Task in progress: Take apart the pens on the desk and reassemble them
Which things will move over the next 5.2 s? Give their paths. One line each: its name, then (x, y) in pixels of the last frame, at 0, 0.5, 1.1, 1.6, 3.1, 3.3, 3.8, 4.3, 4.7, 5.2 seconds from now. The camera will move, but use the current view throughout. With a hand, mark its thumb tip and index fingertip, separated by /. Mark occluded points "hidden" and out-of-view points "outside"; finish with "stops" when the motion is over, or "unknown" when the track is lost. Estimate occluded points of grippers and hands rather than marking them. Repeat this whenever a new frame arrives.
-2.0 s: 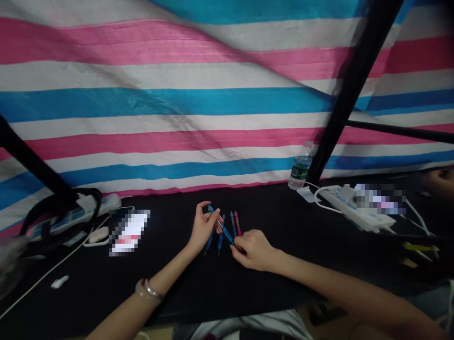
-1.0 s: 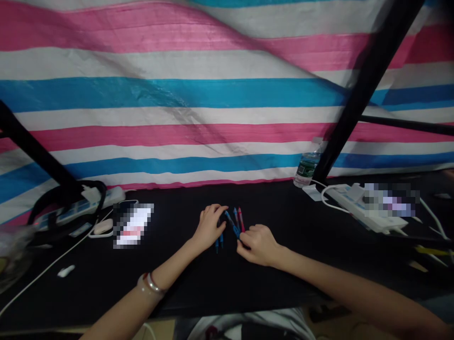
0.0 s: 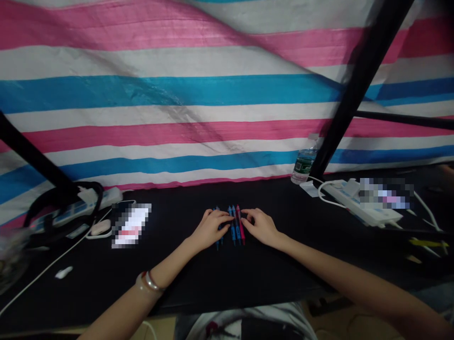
blue pen: (221, 237) (221, 237) (221, 237) (221, 237) (220, 216) (219, 206) (220, 224) (234, 213) (245, 211) (243, 207)
left hand: (229, 225)/(236, 220) (229, 225)/(236, 219) (229, 225)/(236, 219) (230, 226)/(236, 219) (221, 216)/(217, 219) (220, 211)/(218, 210) (224, 219)/(224, 215) (223, 212)/(221, 204) (225, 213)/(225, 219) (222, 209)/(220, 219)
right hand: (243, 219)/(241, 212) (241, 220)/(238, 214) (240, 220)/(238, 210) (241, 219)/(238, 208) (244, 214)/(250, 223) (244, 213)/(249, 222) (245, 210)/(237, 206) (253, 201)/(255, 215) (256, 198)/(261, 211) (256, 197)/(259, 211)

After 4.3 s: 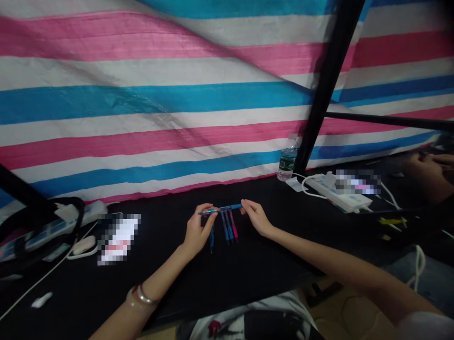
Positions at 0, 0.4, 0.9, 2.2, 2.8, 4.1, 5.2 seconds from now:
blue pen: (221, 209) (230, 210) (228, 206) (221, 209) (223, 212) (221, 205) (211, 199)
left hand: (214, 214)/(212, 206) (217, 215)/(218, 221) (214, 212)/(212, 221) (202, 203)/(201, 225) (205, 205)/(204, 227) (203, 203)/(203, 216) (204, 204)/(207, 209)
right hand: (243, 201)/(245, 214) (245, 197)/(251, 210) (245, 196)/(250, 210) (235, 210)/(234, 207) (235, 214)/(233, 211) (242, 207)/(234, 203) (246, 200)/(243, 195)

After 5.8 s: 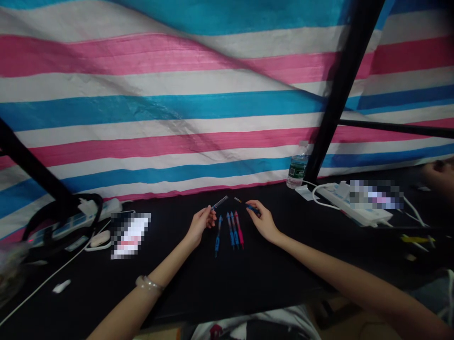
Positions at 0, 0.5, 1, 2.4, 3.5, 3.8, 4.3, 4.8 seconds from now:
blue pen: (220, 202) (232, 206) (233, 213) (227, 208) stops
right hand: (250, 209)/(246, 204) (250, 212)/(245, 208) (249, 216)/(242, 211) (247, 210)/(246, 217) (248, 204)/(251, 216) (242, 210)/(243, 211) (246, 206)/(250, 216) (245, 209)/(247, 218)

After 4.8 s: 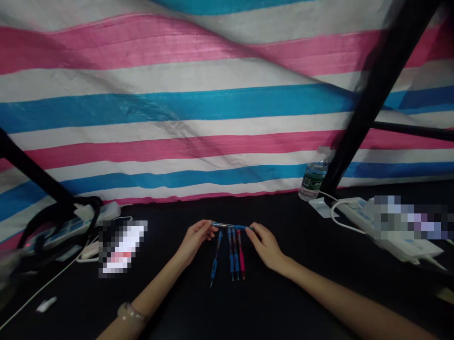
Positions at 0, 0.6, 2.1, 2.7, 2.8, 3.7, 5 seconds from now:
blue pen: (230, 226) (227, 231) (214, 237) (214, 240) (214, 241) (220, 246) (229, 241)
left hand: (212, 221)/(215, 224) (211, 220)/(216, 224) (209, 224)/(206, 211) (210, 225)/(210, 215) (210, 226)/(212, 216) (216, 230)/(214, 217) (211, 241)/(210, 219)
right hand: (248, 229)/(251, 239) (243, 242)/(251, 253) (244, 236)/(252, 250) (244, 236)/(250, 249) (244, 236)/(251, 249) (246, 233)/(250, 247) (244, 255)/(240, 253)

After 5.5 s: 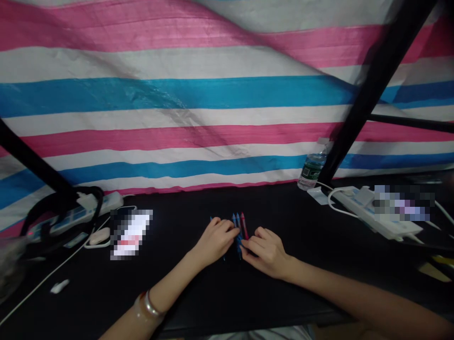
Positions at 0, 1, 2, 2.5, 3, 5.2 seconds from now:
left hand: (233, 235)/(241, 231) (232, 256)/(242, 239) (231, 234)/(237, 228) stops
right hand: (244, 247)/(242, 248) (241, 262)/(236, 260) (251, 227)/(247, 215) (246, 229)/(243, 219) (246, 230)/(244, 219) (249, 227)/(245, 219)

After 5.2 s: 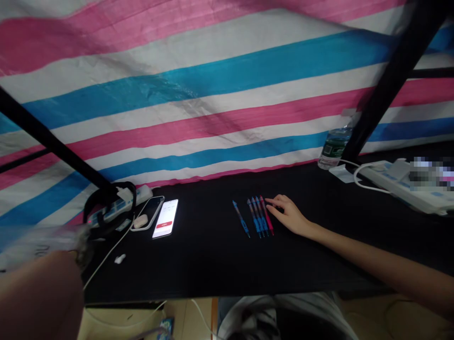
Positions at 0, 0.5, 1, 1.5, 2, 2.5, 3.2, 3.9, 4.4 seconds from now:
blue pen: (241, 219) (241, 219) (241, 219) (238, 218) (246, 205) (248, 207) (252, 210) (254, 211) (255, 210)
right hand: (268, 206)/(263, 200) (268, 207)/(263, 201) (268, 207)/(262, 201) (270, 203)/(264, 199) (270, 205)/(262, 199) (269, 208)/(263, 203) (267, 213)/(263, 211) stops

